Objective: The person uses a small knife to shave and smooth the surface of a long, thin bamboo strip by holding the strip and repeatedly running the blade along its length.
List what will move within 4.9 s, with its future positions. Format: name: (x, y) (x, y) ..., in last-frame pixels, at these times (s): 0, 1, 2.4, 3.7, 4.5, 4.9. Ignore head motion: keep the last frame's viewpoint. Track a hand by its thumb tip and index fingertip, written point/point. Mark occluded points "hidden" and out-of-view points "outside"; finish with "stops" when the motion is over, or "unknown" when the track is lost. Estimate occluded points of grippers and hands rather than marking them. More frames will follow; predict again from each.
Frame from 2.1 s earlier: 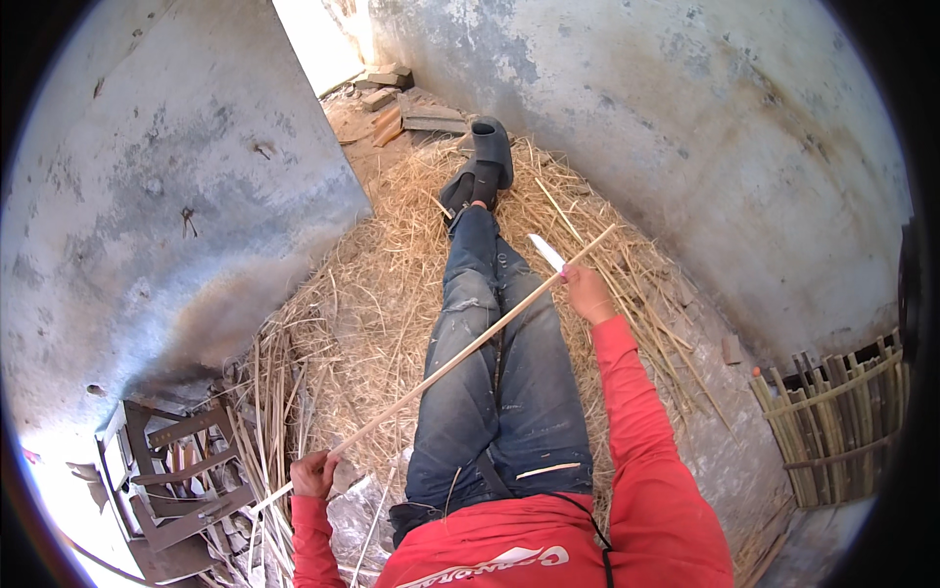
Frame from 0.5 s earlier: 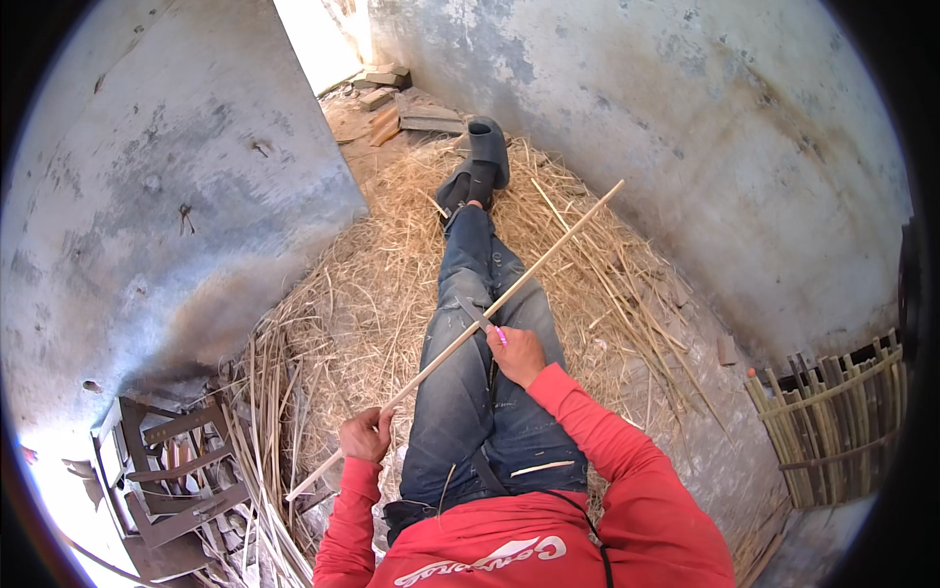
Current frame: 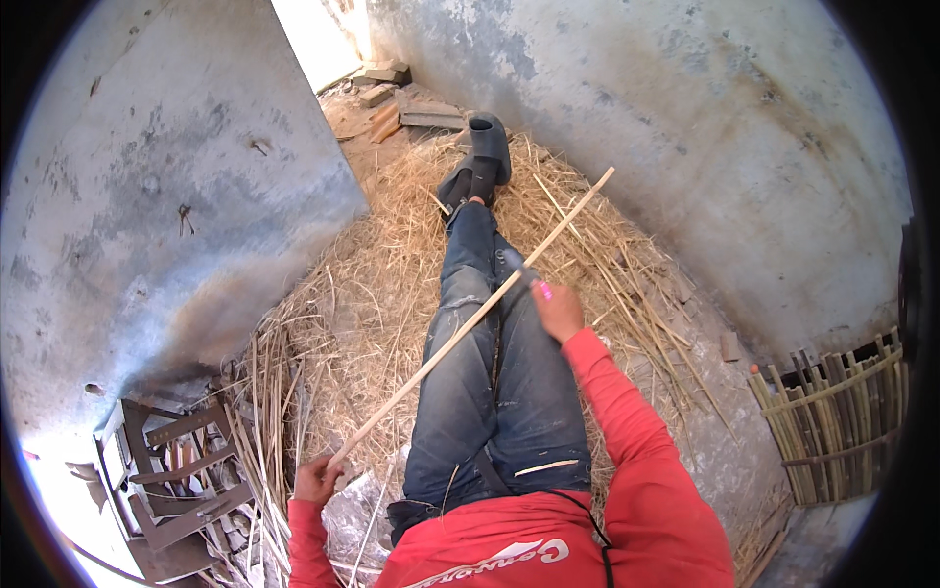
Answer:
long thin bamboo strip: (463, 332) (472, 325) (479, 314) (478, 303) (477, 304) (475, 297)
small knife with pink handle: (532, 278) (513, 288) (526, 266) (541, 268) (521, 263) (494, 293)
left hand: (342, 467)/(338, 459) (331, 458)/(331, 449) (352, 440)/(350, 433) (364, 445)/(360, 437) (363, 445)/(362, 441) (374, 440)/(373, 438)
right hand: (533, 284)/(539, 300) (516, 296)/(523, 311) (521, 279)/(527, 293) (535, 278)/(539, 295) (517, 279)/(525, 302) (498, 300)/(504, 314)

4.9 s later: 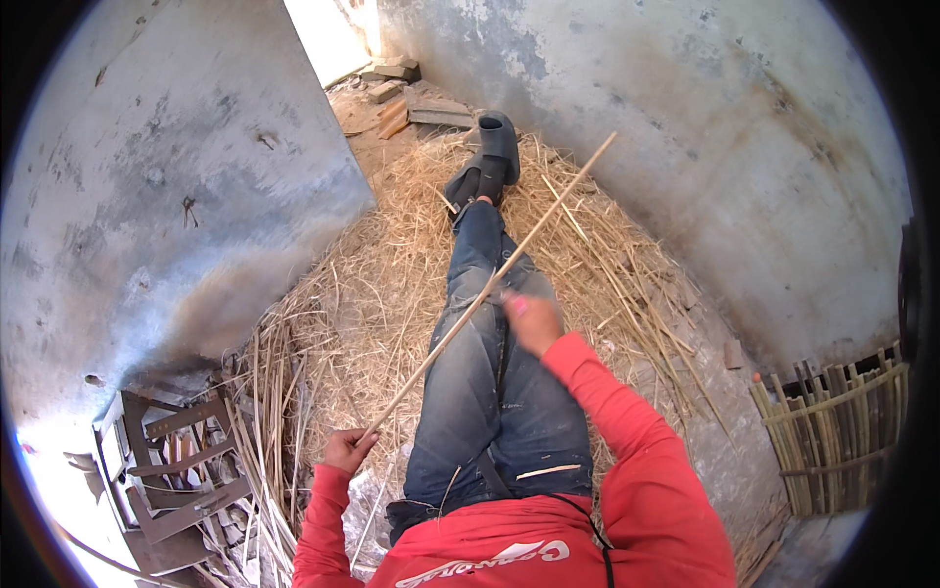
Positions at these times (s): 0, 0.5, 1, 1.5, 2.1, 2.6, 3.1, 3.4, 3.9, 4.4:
long thin bamboo strip: (482, 297) (485, 298) (508, 175) (511, 313) (411, 285) (424, 236) (428, 244) (415, 259) (518, 261) (455, 352)
small knife with pink handle: (502, 294) (475, 329) (559, 211) (558, 257) (567, 278) (582, 281) (556, 316) (550, 314) (547, 297) (545, 327)
left hand: (376, 439)/(375, 437) (377, 438)/(378, 437) (449, 366)/(453, 348) (453, 328)/(426, 279) (398, 288)/(380, 282) (389, 282)/(366, 263) (385, 293)/(372, 279) (384, 287)/(382, 287) (419, 309)/(423, 295) (438, 370)/(437, 366)
right hand: (506, 301)/(512, 316) (480, 324)/(494, 346) (510, 226)/(522, 230) (518, 271)/(536, 293) (523, 299)/(556, 315) (542, 296)/(568, 312) (532, 316)/(546, 332) (530, 313)/(543, 328) (532, 310)/(533, 317) (551, 339)/(545, 331)

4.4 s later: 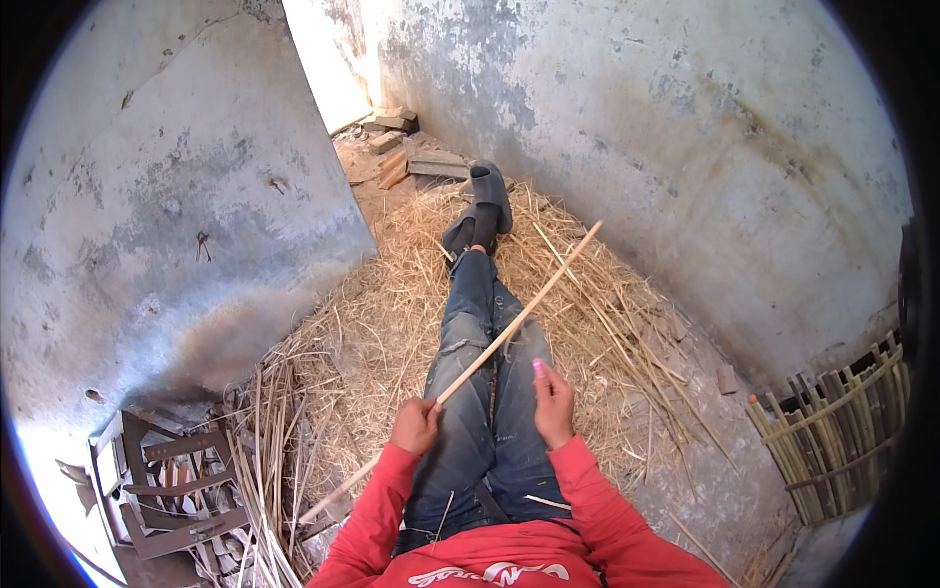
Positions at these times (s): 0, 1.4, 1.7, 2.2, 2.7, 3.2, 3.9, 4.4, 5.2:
long thin bamboo strip: (452, 388) (435, 415) (436, 404) (436, 399) (439, 411) (433, 418) (437, 415) (442, 417) (442, 407)
small knife with pink handle: (536, 362) (600, 289) (470, 388) (474, 360) (479, 336) (464, 377) (479, 343) (516, 296) (469, 370)
left hand: (437, 405)/(435, 401) (363, 498)/(363, 502) (408, 439)/(412, 455) (399, 464)/(401, 473) (411, 462)/(410, 465) (402, 465)/(411, 479) (399, 470)/(411, 487) (395, 484)/(402, 496) (400, 470)/(409, 482)
right hand: (542, 372)/(537, 366) (591, 293)/(590, 298) (468, 397)/(487, 394) (475, 369)/(498, 371) (469, 366)/(487, 369) (471, 375)/(489, 377) (478, 361)/(495, 359) (506, 321)/(519, 326) (471, 374)/(496, 373)

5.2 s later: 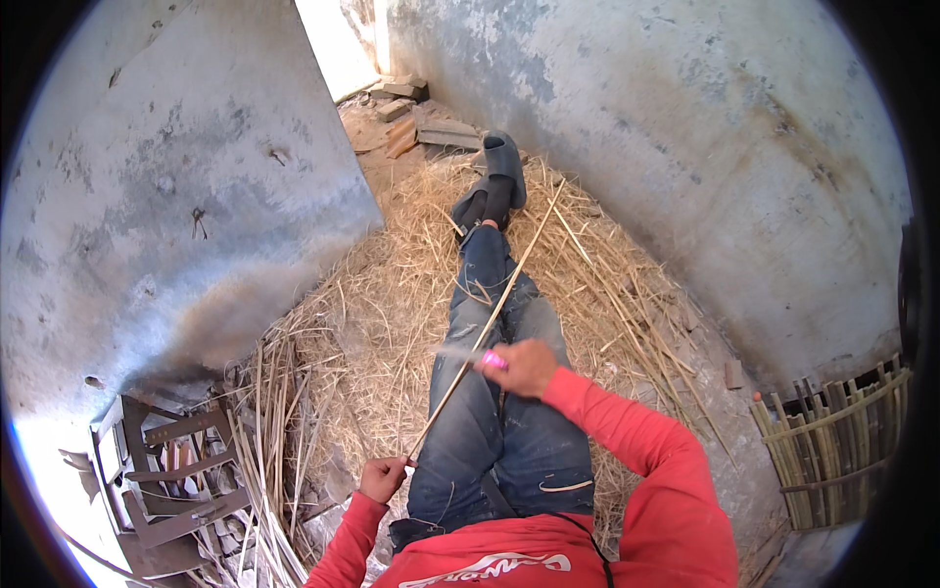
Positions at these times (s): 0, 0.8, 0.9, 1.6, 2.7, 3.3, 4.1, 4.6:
long thin bamboo strip: (448, 392) (460, 378) (460, 376) (450, 357) (460, 365) (466, 358) (467, 364) (462, 377)
small knife with pink handle: (479, 357) (527, 253) (544, 239) (647, 212) (492, 310) (504, 329) (507, 319) (477, 376)
left hand: (404, 457)/(412, 469) (379, 473)/(385, 479) (376, 475)/(382, 481) (377, 465)/(385, 476) (416, 433)/(411, 427) (419, 432)/(415, 426) (411, 454)/(409, 449) (400, 469)/(399, 463)
right hand: (481, 361)/(506, 360) (536, 275)/(531, 271) (543, 251)/(539, 247) (639, 206)/(646, 212) (504, 311)/(512, 332) (507, 333)/(522, 348) (507, 332)/(522, 344) (483, 387)/(500, 381)

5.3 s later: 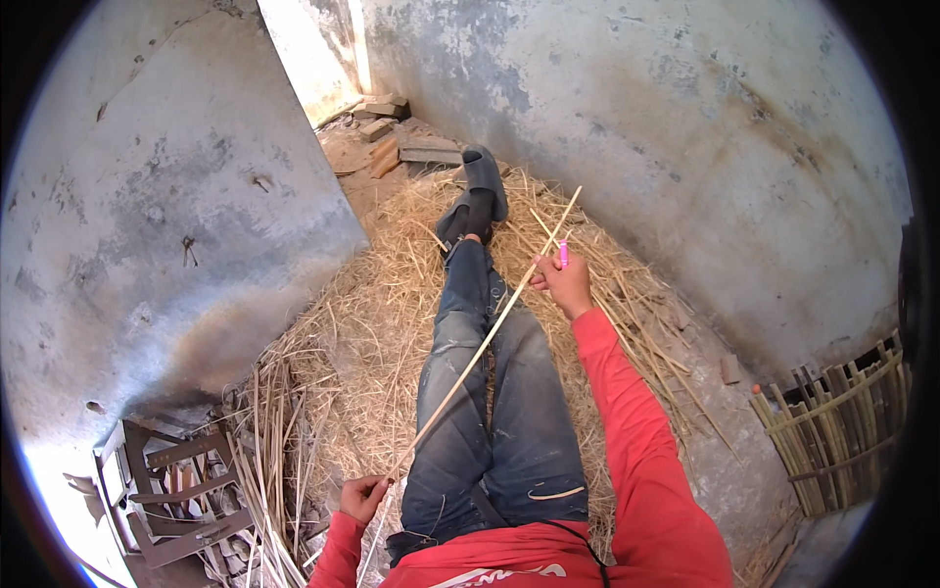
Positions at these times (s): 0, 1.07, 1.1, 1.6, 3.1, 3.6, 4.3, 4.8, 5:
long thin bamboo strip: (464, 375) (444, 371) (442, 368) (444, 377) (434, 420) (446, 427) (439, 419) stops
small knife with pink handle: (564, 248) (540, 254) (538, 257) (478, 328) (612, 191) (584, 210) (505, 304) (554, 261) (496, 332)
left hand: (386, 483)/(390, 481) (431, 412)/(423, 397) (431, 411)/(421, 397) (430, 413)/(432, 403) (413, 459)/(416, 448) (450, 427)/(455, 404) (447, 417)/(448, 397) (435, 434)/(433, 412) (440, 430)/(436, 409)
right hand: (536, 257)/(549, 270) (503, 285)/(537, 299) (503, 287)/(537, 302) (474, 344)/(505, 351) (571, 208)/(578, 206) (536, 250)/(567, 259) (506, 317)/(528, 329) (551, 273)/(562, 309) (494, 345)/(523, 359)

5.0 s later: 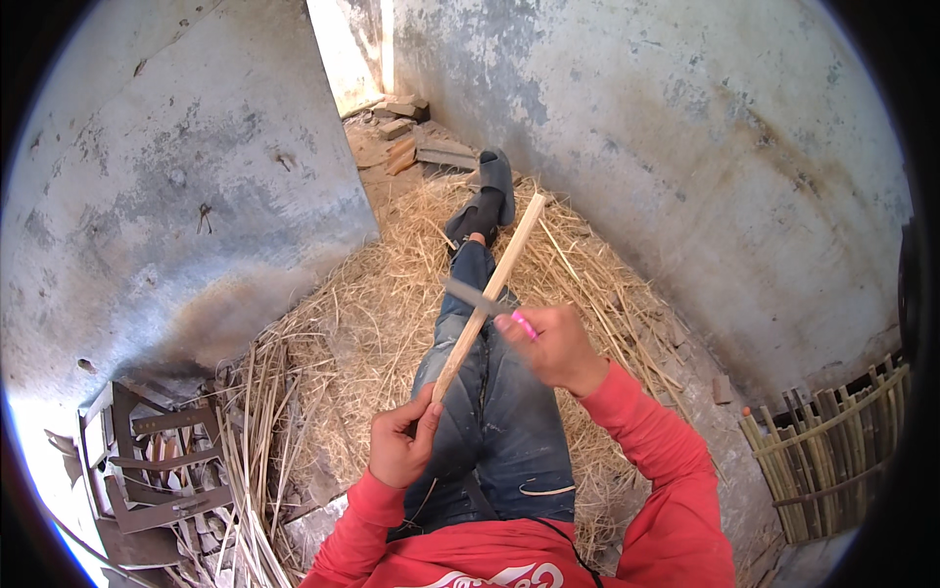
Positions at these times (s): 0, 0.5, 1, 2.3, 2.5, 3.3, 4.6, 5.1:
long thin bamboo strip: (435, 400) (437, 441) (431, 413) (450, 430) (455, 434) (447, 408) (443, 405) (439, 431)
small knife with pink handle: (501, 312) (581, 222) (560, 247) (581, 268) (585, 260) (498, 341) (537, 263) (589, 236)
left hand: (437, 407)/(435, 387) (438, 448)/(437, 430) (426, 417)/(446, 407) (444, 430)/(470, 422) (452, 433)/(474, 421) (451, 408)/(464, 395) (444, 407)/(455, 388) (411, 403)/(436, 395)
right hand: (499, 322)/(523, 342) (577, 216)/(591, 257) (542, 253)/(551, 280) (588, 284)/(575, 288) (591, 265)/(588, 288) (512, 343)/(531, 359) (508, 296)/(513, 296) (560, 251)/(550, 267)

